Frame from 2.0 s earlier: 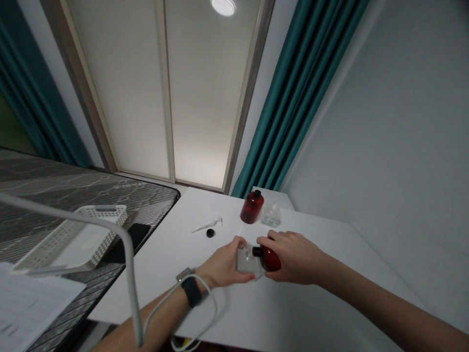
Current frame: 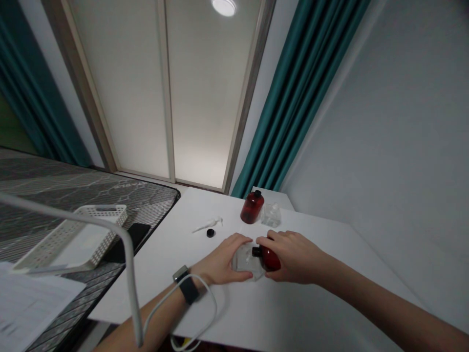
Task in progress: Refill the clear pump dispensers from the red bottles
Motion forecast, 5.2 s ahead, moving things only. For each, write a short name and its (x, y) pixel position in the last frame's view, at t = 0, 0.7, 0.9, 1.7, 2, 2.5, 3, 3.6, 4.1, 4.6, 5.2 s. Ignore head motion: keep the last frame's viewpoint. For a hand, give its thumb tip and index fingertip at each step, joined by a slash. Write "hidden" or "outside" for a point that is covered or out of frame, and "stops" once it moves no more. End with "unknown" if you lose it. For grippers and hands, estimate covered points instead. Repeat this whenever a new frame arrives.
red bottle: (272, 259) (271, 259) (271, 259) (272, 258) (272, 259) (271, 259) (271, 258) (272, 258) (272, 259) (272, 259) (274, 244)
left hand: (250, 277)/(255, 244) (250, 277)/(258, 246) (250, 277)/(258, 246) (248, 274)/(258, 246) (249, 274)/(258, 246) (250, 274)/(257, 246) (250, 274)/(257, 247) (249, 274)/(256, 247) (246, 257)/(251, 251) (246, 256)/(249, 243) (244, 280)/(247, 250)
right hand: (268, 271)/(260, 248) (269, 271)/(262, 250) (269, 271)/(262, 250) (269, 272)/(262, 250) (269, 272)/(261, 250) (269, 271)/(262, 250) (270, 272)/(262, 251) (270, 272)/(261, 250) (269, 271)/(261, 249) (269, 271)/(260, 248) (271, 241)/(274, 218)

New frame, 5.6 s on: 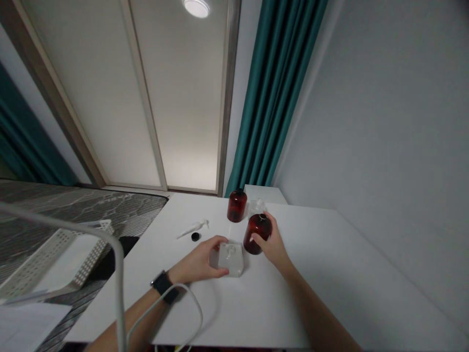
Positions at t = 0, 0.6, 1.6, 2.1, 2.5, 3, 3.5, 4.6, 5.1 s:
red bottle: (257, 234) (257, 234) (253, 238) (249, 237) (247, 237) (246, 236) stops
clear square dispenser bottle: (229, 258) (225, 225) (229, 245) stops
left hand: (226, 272)/(229, 246) (223, 232)/(223, 214) (225, 255)/(224, 233) (226, 258)/(225, 232) (226, 259)/(225, 233) stops
right hand: (255, 234)/(263, 212) (253, 232)/(263, 213) (253, 250)/(243, 222) (253, 247)/(235, 232) (250, 247)/(233, 234) (249, 246)/(233, 235) stops

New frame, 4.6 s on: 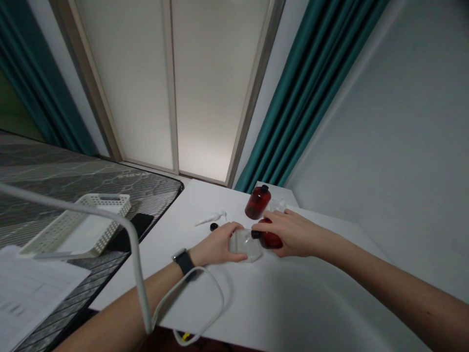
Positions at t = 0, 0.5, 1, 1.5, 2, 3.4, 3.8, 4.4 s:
black bottle cap: (214, 227) (214, 227) (214, 227) (214, 227) (214, 227) (214, 227) (215, 227) (242, 228)
left hand: (245, 257)/(245, 233) (245, 257)/(245, 232) (246, 257)/(245, 232) (244, 259)/(246, 232) (241, 259)/(244, 231) (209, 230)/(214, 223) (209, 231)/(215, 224) (238, 232)/(243, 224)
right hand: (273, 245)/(257, 234) (273, 245)/(256, 234) (273, 246)/(255, 233) (273, 249)/(255, 233) (268, 237)/(273, 208) (266, 233)/(281, 211) (267, 233)/(281, 210) (288, 229)/(297, 211)

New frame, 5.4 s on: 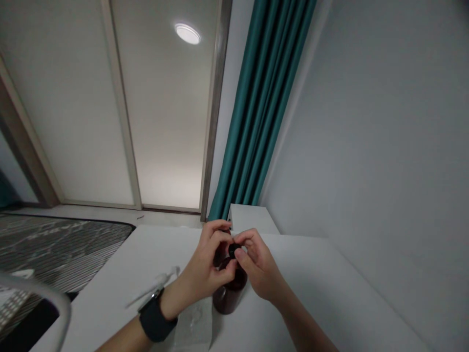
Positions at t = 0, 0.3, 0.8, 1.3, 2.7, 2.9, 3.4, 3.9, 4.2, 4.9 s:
red bottle: (229, 287) (229, 286) (230, 288) (230, 287) (230, 288) (229, 288) (229, 287) (229, 286) (229, 285) (238, 267)
black bottle cap: (234, 250) (241, 250) (237, 264) (235, 264) (235, 265) (235, 266) (236, 266) (235, 264) (235, 263) (229, 262)
left hand: (231, 259)/(233, 246) (228, 272)/(230, 254) (233, 291)/(230, 264) (232, 290)/(229, 265) (233, 293)/(229, 265) (233, 293)/(228, 264) (234, 292)/(228, 266) (234, 289)/(228, 263) (234, 287)/(226, 266) (232, 273)/(231, 259)
right hand: (235, 251)/(235, 244) (237, 254)/(240, 251) (234, 272)/(236, 266) (242, 265)/(239, 270) (241, 269)/(234, 265) (237, 272)/(240, 267) (239, 274)/(235, 267) (238, 271)/(229, 263) (239, 269)/(232, 264) (236, 288)/(233, 257)

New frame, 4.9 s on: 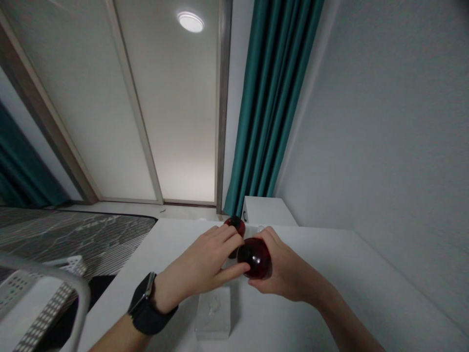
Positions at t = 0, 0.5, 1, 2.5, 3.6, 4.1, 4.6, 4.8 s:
red bottle: (255, 259) (259, 265) (249, 252) (191, 235) (185, 239) stops
black bottle cap: (245, 254) (244, 259) (249, 236) (191, 216) (188, 219) stops
white pump head with tube: (180, 268) (180, 268) (180, 268) (174, 270) (240, 288) (229, 311) (219, 303) (219, 297)
left hand: (249, 265)/(248, 251) (252, 274)/(240, 265) (223, 230)/(224, 235) (177, 275)/(175, 273) (202, 315)/(204, 273) (208, 333)/(212, 293) stops
right hand: (254, 280)/(249, 249) (256, 282)/(253, 256) (248, 268)/(245, 232) (190, 237)/(200, 211) (253, 280)/(259, 254) (240, 302)/(243, 272) (226, 298)/(237, 265) (224, 298)/(234, 265)

